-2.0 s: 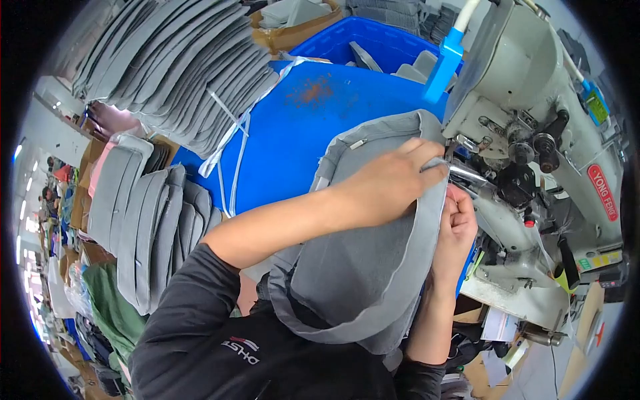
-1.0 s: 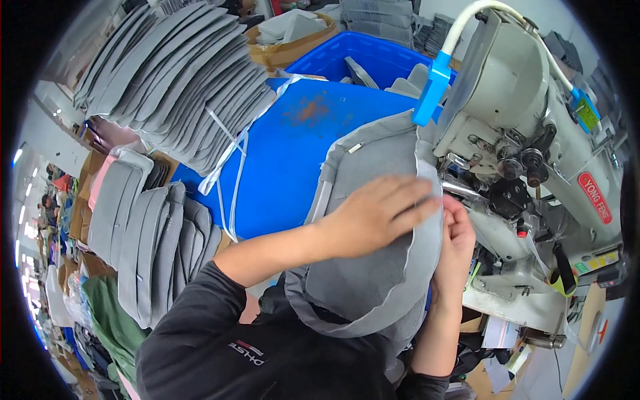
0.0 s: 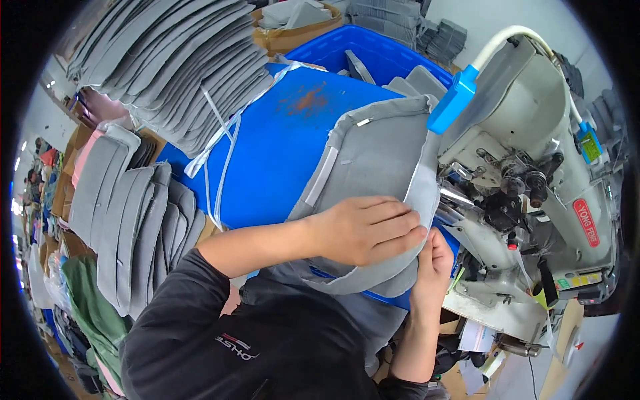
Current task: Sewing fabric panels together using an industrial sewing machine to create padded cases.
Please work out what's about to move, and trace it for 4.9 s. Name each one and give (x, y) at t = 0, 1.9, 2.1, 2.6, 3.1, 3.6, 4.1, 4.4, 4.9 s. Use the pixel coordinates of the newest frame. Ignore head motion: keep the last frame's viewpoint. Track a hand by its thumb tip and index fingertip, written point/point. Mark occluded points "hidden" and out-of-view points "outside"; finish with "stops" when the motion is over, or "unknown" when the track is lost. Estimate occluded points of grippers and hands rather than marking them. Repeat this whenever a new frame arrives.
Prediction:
gray fabric case shell with side wall: (370, 190) (389, 160) (387, 157) (364, 176) (348, 191) (345, 214) (343, 207) (348, 197) (346, 182)
left hand: (397, 244)/(420, 230) (395, 209)/(413, 201) (402, 208)/(418, 190) (391, 222)/(413, 214) (395, 227)/(414, 214) (393, 223)/(422, 210) (387, 226)/(421, 215) (390, 202)/(426, 193) (393, 223)/(421, 211)
right hand: (424, 232)/(413, 246) (396, 211)/(400, 221) (388, 207)/(391, 222) (399, 211)/(402, 215) (410, 208)/(411, 222) (416, 203)/(415, 215) (411, 225)/(408, 243) (429, 202)/(417, 221) (423, 222)/(408, 235)

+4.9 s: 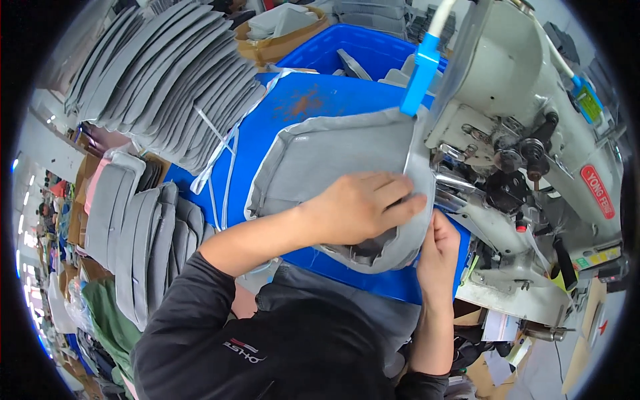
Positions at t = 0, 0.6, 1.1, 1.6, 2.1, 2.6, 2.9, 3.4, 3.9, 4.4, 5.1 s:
gray fabric case shell with side wall: (340, 180) (351, 164) (351, 155) (349, 153) (343, 148) (356, 153) (349, 157) (344, 168) (335, 199) (334, 234) (341, 244)
left hand: (392, 216)/(420, 201) (392, 195)/(423, 186) (400, 199)/(427, 195) (406, 191)/(427, 189) (418, 199)/(407, 155) (411, 186)/(403, 155) (412, 187)/(400, 157) (416, 178)/(408, 152) (411, 183)/(405, 152) (414, 173)/(404, 148) (413, 196)/(403, 168)
right hand: (425, 212)/(411, 226) (427, 192)/(420, 210) (423, 201)/(419, 217) (431, 194)/(426, 214) (411, 207)/(405, 229) (386, 209)/(388, 222) (385, 217)/(392, 222) (395, 201)/(399, 209) (403, 199)/(402, 214) (409, 200)/(404, 217) (406, 223)/(407, 237)

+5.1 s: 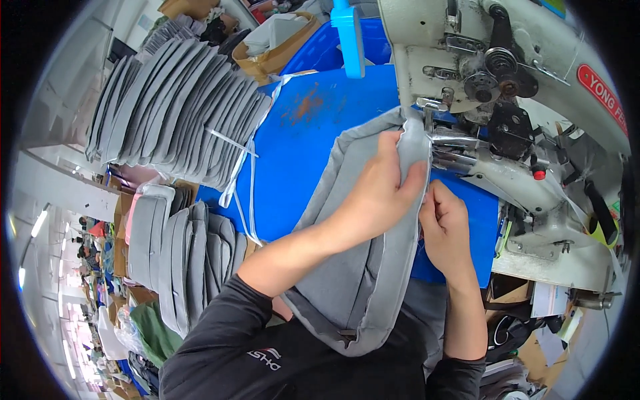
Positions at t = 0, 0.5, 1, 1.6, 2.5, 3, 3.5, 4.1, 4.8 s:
gray fabric case shell with side wall: (355, 230) (363, 226) (363, 223) (369, 212) (374, 198) (372, 200) (366, 201) (373, 165) (370, 139)
left hand: (419, 167)/(403, 141) (425, 169)/(407, 140) (430, 159)/(415, 131) (416, 148)/(427, 135) (423, 144)/(429, 126) (438, 163)/(418, 133) (428, 160)/(431, 145) (430, 171)/(420, 141) (437, 144)/(424, 128)
right hand: (419, 198)/(422, 212) (429, 182)/(432, 193) (440, 172)/(439, 171) (439, 163)/(428, 164) (468, 182)/(454, 186) (449, 191)/(455, 171) (438, 191)/(426, 174) (442, 181)/(437, 167) (537, 213)/(556, 193)

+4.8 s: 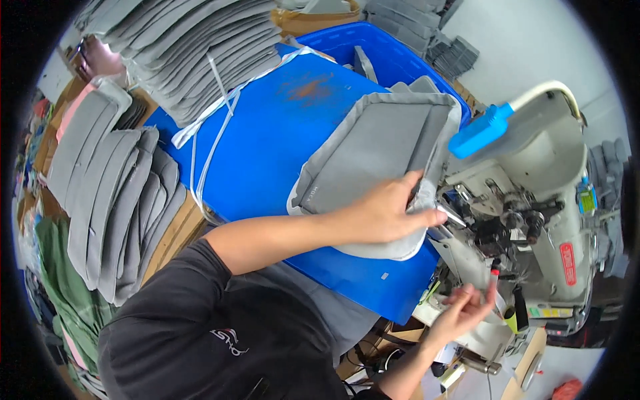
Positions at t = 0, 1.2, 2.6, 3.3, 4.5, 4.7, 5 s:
gray fabric case shell with side wall: (375, 165) (340, 163) (347, 202) (333, 194) (325, 190) (332, 189) (327, 190)
left hand: (434, 207)/(423, 183) (284, 207)/(308, 206) (371, 225)/(375, 205) unknown
right hand: (472, 286)/(491, 279) (392, 268)/(405, 257) (373, 280)/(397, 270) (329, 254)/(345, 247) (339, 262)/(348, 244) stops

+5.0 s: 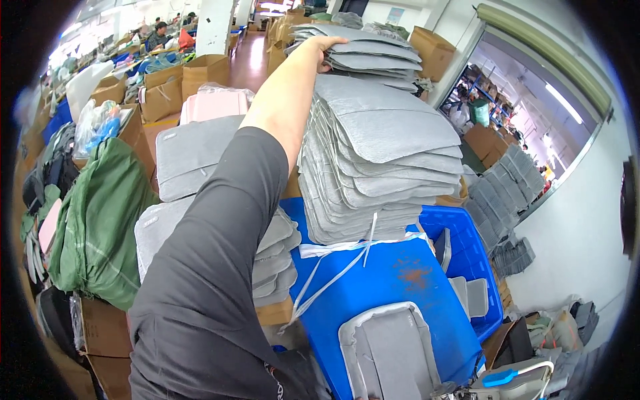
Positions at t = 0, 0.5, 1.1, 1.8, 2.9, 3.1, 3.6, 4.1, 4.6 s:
gray fabric case shell with side wall: (390, 357) (393, 360) (390, 360) (378, 364) (369, 391) (369, 391) (369, 391) (374, 369) (377, 394)
bunch of gray fabric panels: (362, 52) (377, 56) (402, 84) (405, 86) hidden hidden (391, 89) (391, 89) hidden
single gray padded panel: hidden hidden hidden (411, 65) (411, 315) (412, 274) (390, 326) (408, 315) outside
left hand: (350, 42)/(338, 50) (382, 46)/(373, 47) (403, 75)/(392, 73) (407, 93)/(401, 67) (372, 297)/(369, 287) (373, 270)/(381, 261) (355, 348)/(372, 339) (396, 381)/(385, 364) (432, 387)/(435, 369)
right hand: outside/(377, 394) outside/(377, 397) (360, 396)/(370, 392) (345, 391)/(355, 392) (432, 357)/(438, 340) (421, 355)/(441, 346) (375, 360)/(385, 342) (420, 364)/(431, 358) (413, 393)/(416, 394)

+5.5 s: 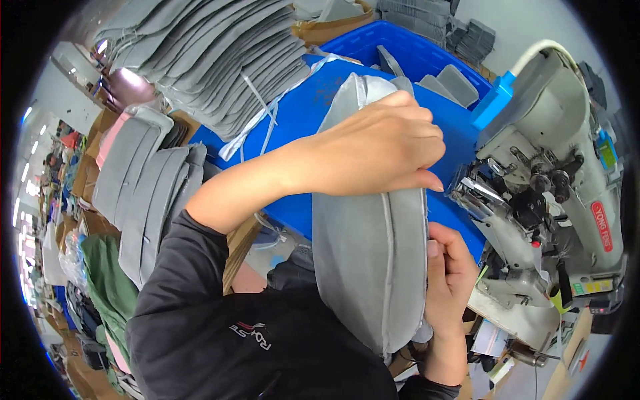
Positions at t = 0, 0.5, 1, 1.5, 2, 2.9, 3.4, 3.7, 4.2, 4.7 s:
gray fabric case shell with side wall: (368, 220) (376, 218) (381, 220) (387, 218) (392, 218) (410, 188) (417, 193) (418, 184) (418, 160) (417, 150)
single gray padded panel: (402, 86) (406, 87) (414, 90) (434, 327) hidden hidden hidden hidden hidden hidden
left hand: (427, 192)/(413, 166) (432, 206)/(422, 178) (437, 203)/(427, 177) (436, 165)/(425, 154) (454, 158)/(446, 150) (403, 284)/(458, 247) (436, 247)/(458, 225) (437, 245)/(458, 224) (448, 215)/(459, 197) (437, 210)/(449, 193)
right hand: (427, 243)/(420, 230) (428, 253)/(430, 237) (426, 254)/(429, 241) (435, 234)/(427, 226) (458, 220)/(447, 212) (463, 215)/(456, 205) (444, 242)/(448, 229) (441, 240)/(449, 225) (455, 208)/(457, 196) (437, 214)/(439, 228)

